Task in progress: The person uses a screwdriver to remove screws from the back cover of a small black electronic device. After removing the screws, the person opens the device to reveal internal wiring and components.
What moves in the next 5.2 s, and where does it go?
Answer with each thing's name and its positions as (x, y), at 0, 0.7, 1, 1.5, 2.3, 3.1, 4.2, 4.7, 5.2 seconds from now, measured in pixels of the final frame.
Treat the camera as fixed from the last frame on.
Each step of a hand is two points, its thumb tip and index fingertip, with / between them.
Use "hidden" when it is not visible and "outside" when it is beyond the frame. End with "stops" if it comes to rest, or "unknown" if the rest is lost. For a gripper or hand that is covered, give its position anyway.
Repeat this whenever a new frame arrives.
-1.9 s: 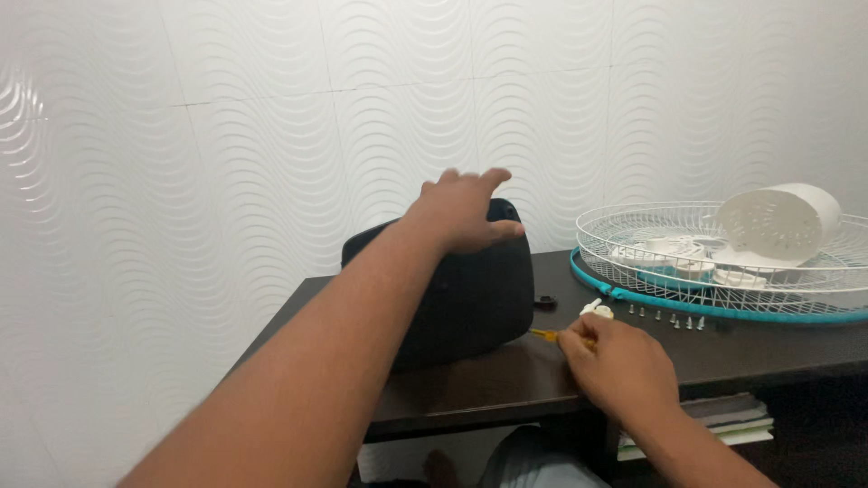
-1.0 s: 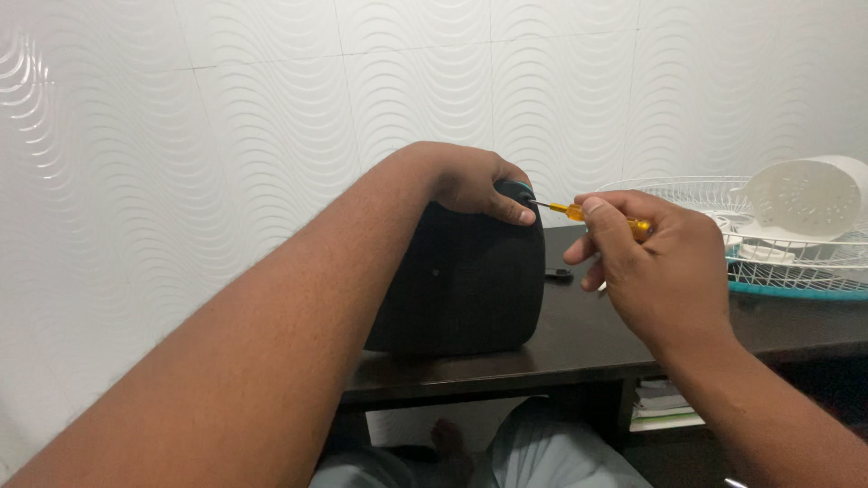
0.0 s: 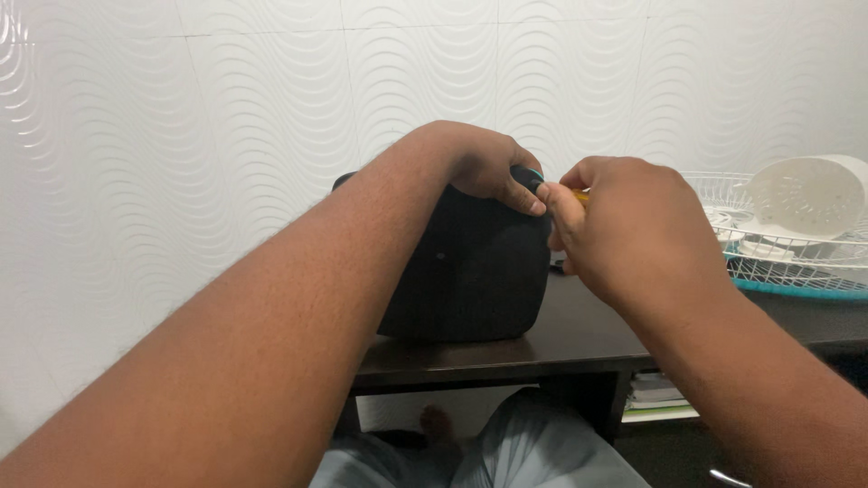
yellow-handled screwdriver: (579, 198) (555, 187) (564, 188) (579, 191) (577, 197) (581, 197) (574, 199) (575, 197) (583, 197)
right hand: (555, 198)/(574, 214) (555, 197)/(563, 197) (566, 194)/(606, 231) (544, 199)/(575, 181) (548, 201)/(580, 195) (571, 197)/(585, 247) (546, 207)/(569, 192) (544, 209)/(578, 198) (558, 204)/(574, 197)

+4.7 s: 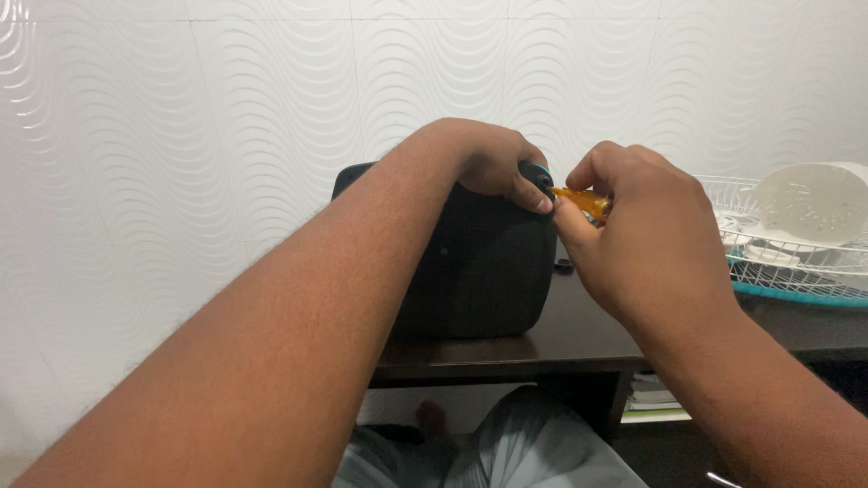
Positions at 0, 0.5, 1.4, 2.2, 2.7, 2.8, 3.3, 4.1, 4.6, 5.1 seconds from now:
yellow-handled screwdriver: (582, 199) (589, 199) (593, 199) (587, 202) (590, 204) (589, 204) (590, 203) (596, 144) (582, 147) (584, 143)
left hand: (548, 216)/(538, 187) (545, 212)/(534, 185) (547, 212)/(534, 184) (546, 212)/(537, 179) (548, 213)/(536, 183) (546, 211)/(536, 183) (549, 212)/(534, 188) (528, 239)/(531, 193) stops
right hand: (551, 211)/(584, 201) (564, 205)/(580, 200) (566, 188)/(603, 197) (562, 211)/(564, 205) (565, 211)/(565, 197) (565, 214)/(564, 203) (569, 211)/(575, 198) (539, 201)/(560, 168) (541, 194)/(551, 184) (543, 198)/(551, 181)

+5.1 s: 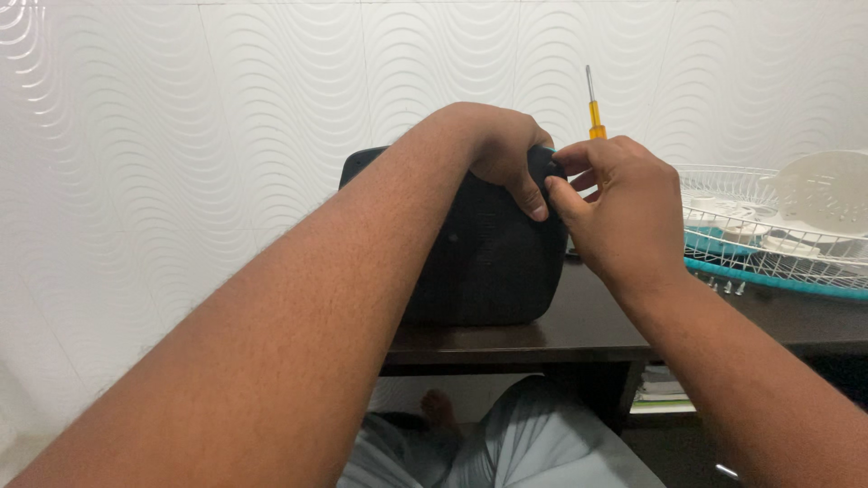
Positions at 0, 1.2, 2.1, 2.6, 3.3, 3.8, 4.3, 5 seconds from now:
yellow-handled screwdriver: (597, 125) (632, 186) (623, 180) (621, 174) (607, 178) (602, 183) (619, 177) (607, 175)
left hand: (536, 224)/(538, 178) (541, 181)/(563, 172) (542, 178)/(562, 165) stops
right hand: (553, 182)/(561, 165) (613, 175)/(630, 172) (597, 164)/(610, 186) (596, 154)/(610, 179) (581, 172)/(611, 168) (579, 183)/(600, 173) (596, 182)/(594, 176) (581, 174)/(588, 161)

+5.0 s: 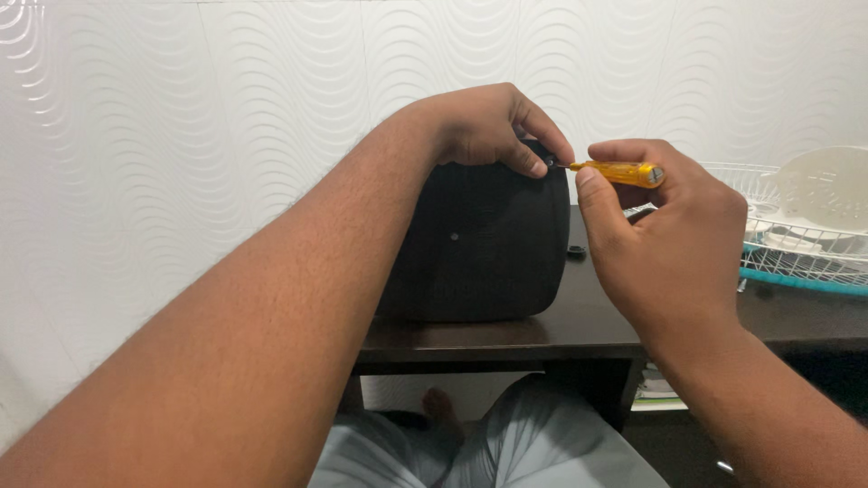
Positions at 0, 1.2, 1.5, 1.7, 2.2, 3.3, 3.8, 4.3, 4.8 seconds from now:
yellow-handled screwdriver: (614, 172) (616, 174) (611, 182) (606, 188) (590, 197) (600, 205) (603, 205) (603, 193) (586, 203)
right hand: (588, 171)/(595, 158) (582, 164)/(597, 157) (576, 166)/(601, 183) (575, 171)/(598, 187) (565, 200)/(569, 176) (569, 181)/(565, 177) (570, 177)/(566, 178) (569, 167)/(575, 182) (563, 195)/(558, 182)

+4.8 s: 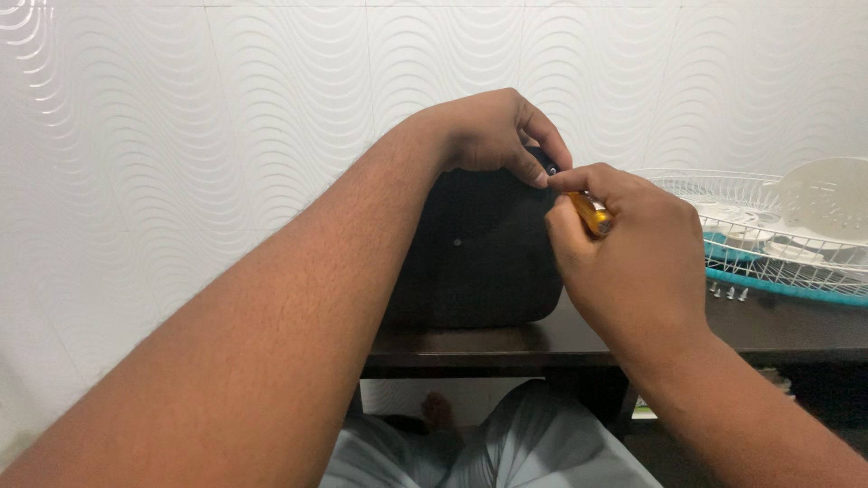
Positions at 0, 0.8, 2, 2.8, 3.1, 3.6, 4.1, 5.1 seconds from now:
yellow-handled screwdriver: (586, 209) (592, 211) (613, 207) (606, 196) (605, 195) (618, 180) (594, 206) (592, 203)
right hand: (563, 201)/(559, 187) (550, 203)/(568, 201) (578, 187)/(581, 174) (574, 184)/(584, 174) (571, 186)/(581, 179) (575, 171)/(586, 167) (552, 192)/(559, 188) (566, 192)/(582, 187)

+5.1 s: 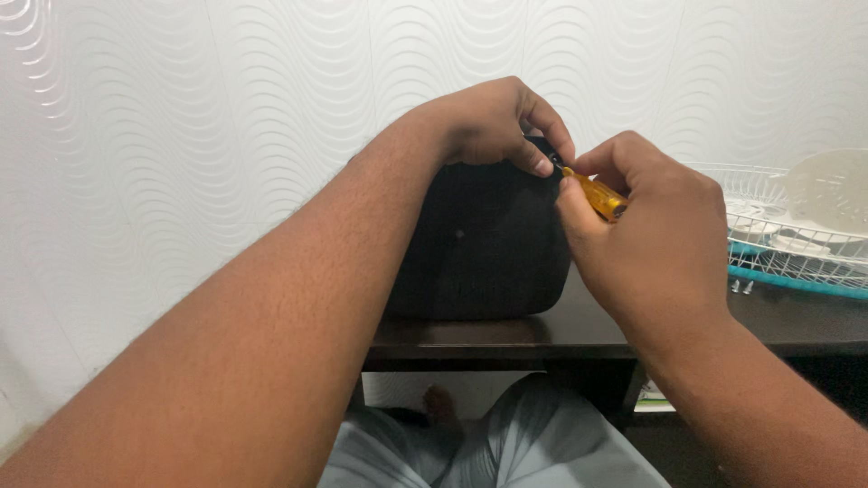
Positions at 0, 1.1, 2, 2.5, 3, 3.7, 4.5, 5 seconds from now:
yellow-handled screwdriver: (597, 194) (599, 199) (582, 258) (608, 256) (602, 290) (606, 302) stops
small silver screw: (556, 161) (558, 161) hidden hidden hidden (589, 277) (595, 278) (709, 267)
left hand: (550, 173)/(565, 163) (548, 174)/(561, 163) (573, 144)/(570, 144) (587, 200)/(601, 171) (573, 281)/(605, 244) (583, 281)/(575, 216) (587, 279)/(573, 228) (589, 285)/(575, 240)
right hand: (570, 183)/(587, 178) (566, 177)/(596, 175) (553, 238)/(567, 234) (582, 229)/(575, 223) (592, 288)/(599, 264) (587, 289)/(588, 275) (594, 287)/(601, 279) (727, 278)/(734, 283)

